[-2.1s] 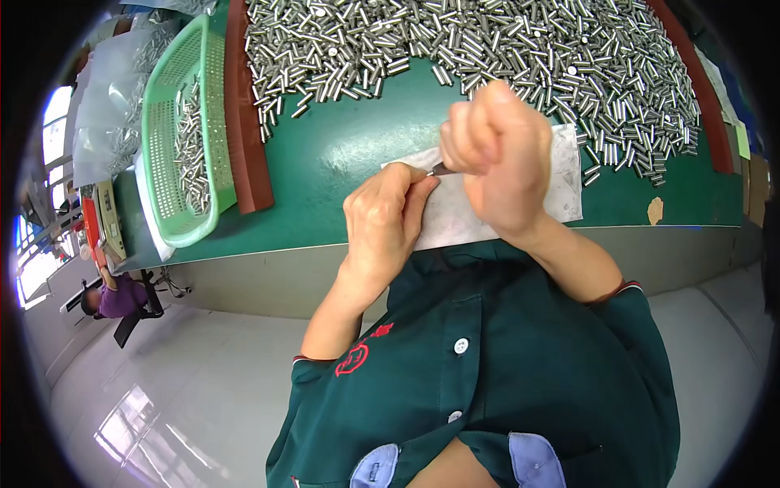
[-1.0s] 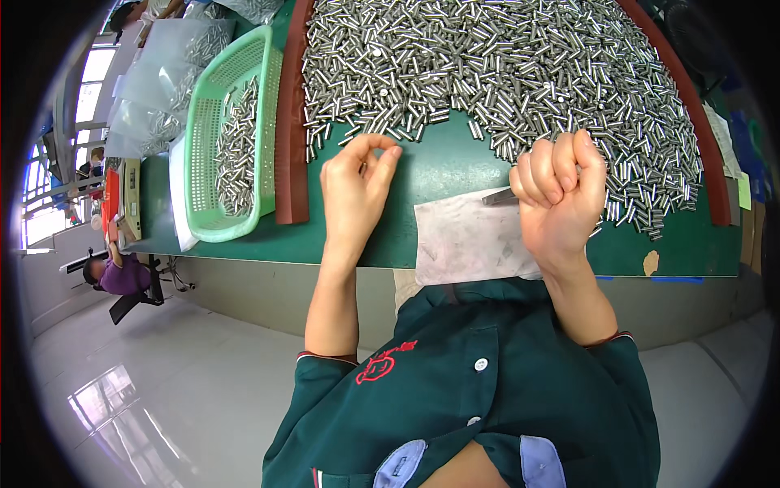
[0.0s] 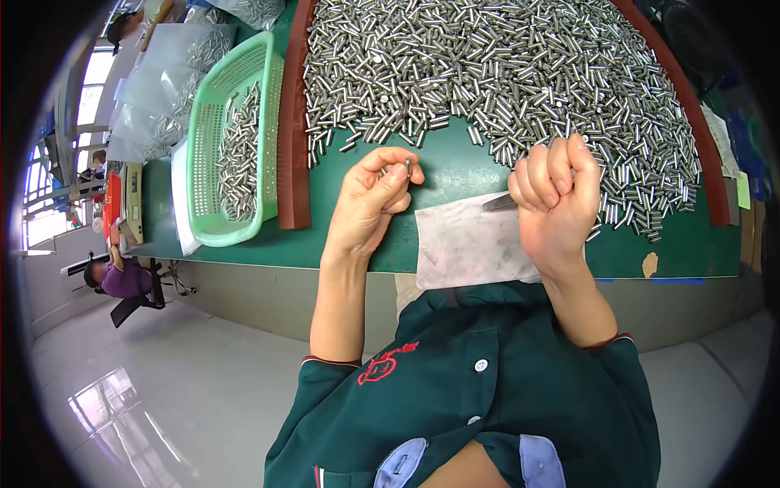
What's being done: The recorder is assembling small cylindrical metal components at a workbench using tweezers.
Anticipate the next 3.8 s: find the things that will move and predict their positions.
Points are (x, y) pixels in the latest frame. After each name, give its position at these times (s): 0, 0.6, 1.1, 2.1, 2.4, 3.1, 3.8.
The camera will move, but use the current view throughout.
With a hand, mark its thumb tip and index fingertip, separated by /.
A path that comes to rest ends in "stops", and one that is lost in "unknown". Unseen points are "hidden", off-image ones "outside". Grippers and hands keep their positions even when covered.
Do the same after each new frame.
small metal cylinder: hidden hidden hidden (387, 140) (392, 142) (461, 214) hidden
left hand: (399, 166)/(408, 164) (389, 157)/(408, 149) (404, 135)/(390, 151) (376, 138)/(390, 132) (383, 142)/(395, 134) (459, 223)/(453, 217) unknown

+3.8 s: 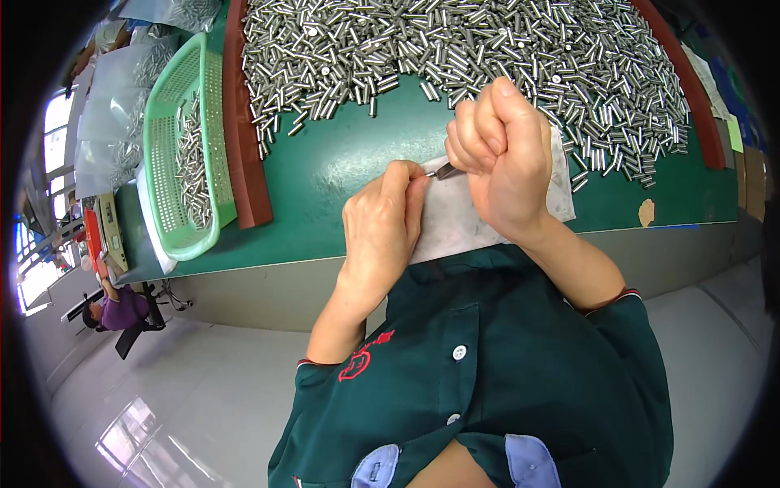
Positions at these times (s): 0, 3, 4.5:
dark metal tweezers: (448, 171) (460, 160) hidden
right hand: (502, 81)/(499, 144) (536, 75)/(530, 132) unknown

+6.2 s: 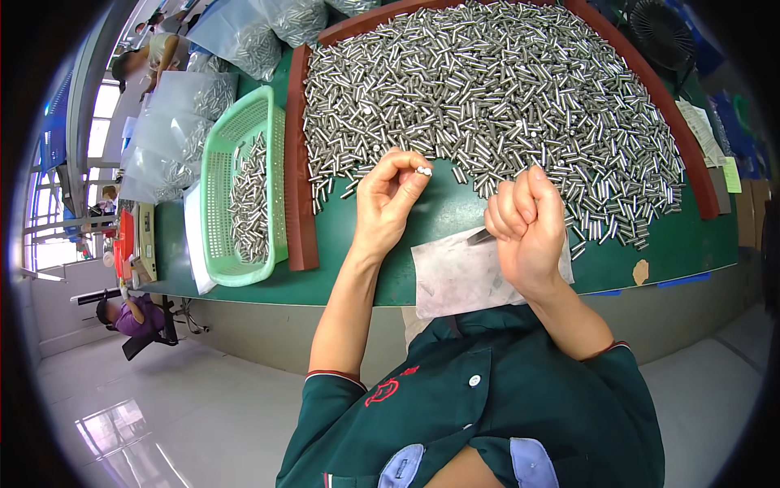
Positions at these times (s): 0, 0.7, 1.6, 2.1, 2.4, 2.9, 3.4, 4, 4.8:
dark metal tweezers: hidden hidden (471, 241) (461, 248) (460, 250) (451, 257) (497, 223) hidden hidden
small metal cylinder: (423, 171) (411, 163) (441, 257) (448, 252) (448, 252) (448, 253) (442, 248) (406, 223) hidden
left hand: (424, 175)/(425, 170) (407, 165)/(417, 162) (440, 263)/(436, 256) (439, 260)/(435, 260) (439, 259)/(435, 259) (438, 260)/(435, 260) (434, 256)/(429, 257) (393, 218)/(412, 215) (418, 186)/(416, 183)

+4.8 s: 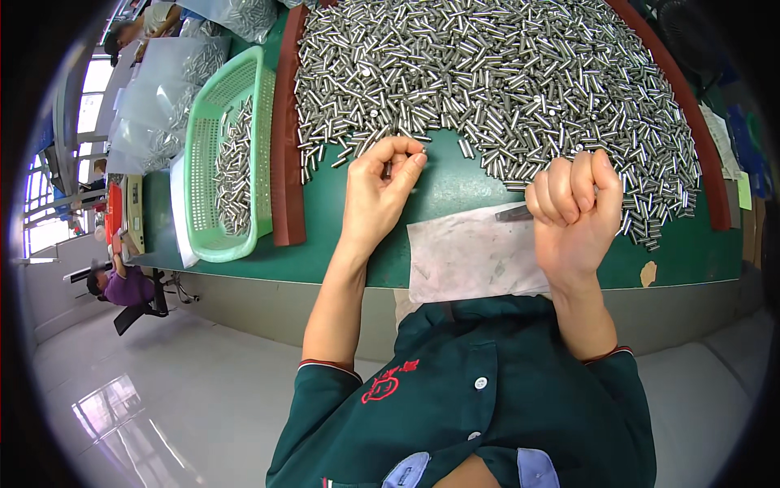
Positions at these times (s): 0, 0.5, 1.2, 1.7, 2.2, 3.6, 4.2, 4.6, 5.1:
small metal cylinder: hidden hidden hidden hidden hidden (439, 160) (428, 163) (422, 161) hidden
left hand: (419, 159)/(417, 155) (390, 147)/(404, 153) (376, 142)/(397, 140) (425, 149)/(421, 143) (374, 140)/(390, 142) (429, 165)/(428, 158) (422, 162)/(433, 157) (413, 156)/(431, 156) (413, 155)/(429, 152)

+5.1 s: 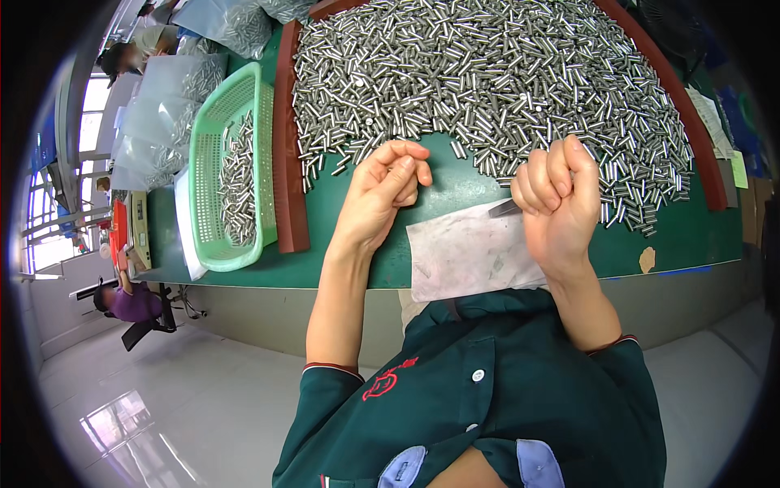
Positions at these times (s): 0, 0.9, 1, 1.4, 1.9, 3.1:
small metal cylinder: hidden hidden (454, 161) (437, 156) (435, 153) hidden
left hand: (408, 158)/(424, 155) (440, 161)/(444, 151) (444, 164)/(442, 155) (427, 155)/(436, 148) (427, 151)/(442, 146) (457, 156)/(439, 152)

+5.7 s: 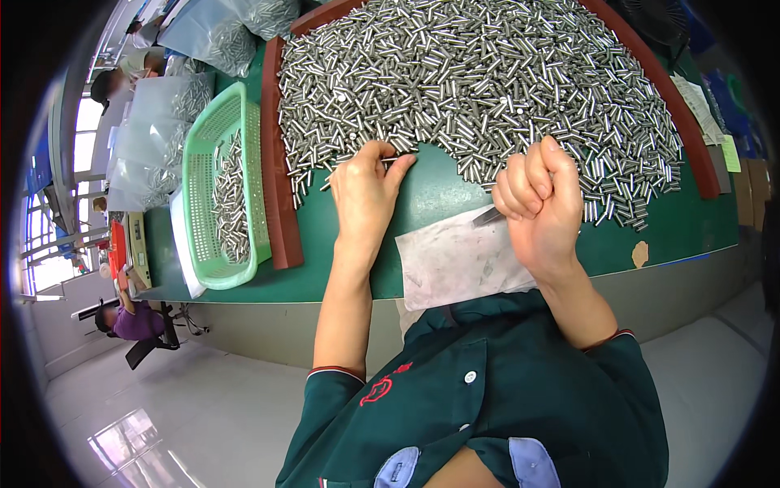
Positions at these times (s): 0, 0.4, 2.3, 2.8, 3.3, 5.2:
left hand: (402, 159)/(386, 159) (394, 170)/(386, 162) (229, 168)/(241, 162) (360, 153)/(358, 144) (392, 159)/(392, 149) (433, 253)/(430, 246)

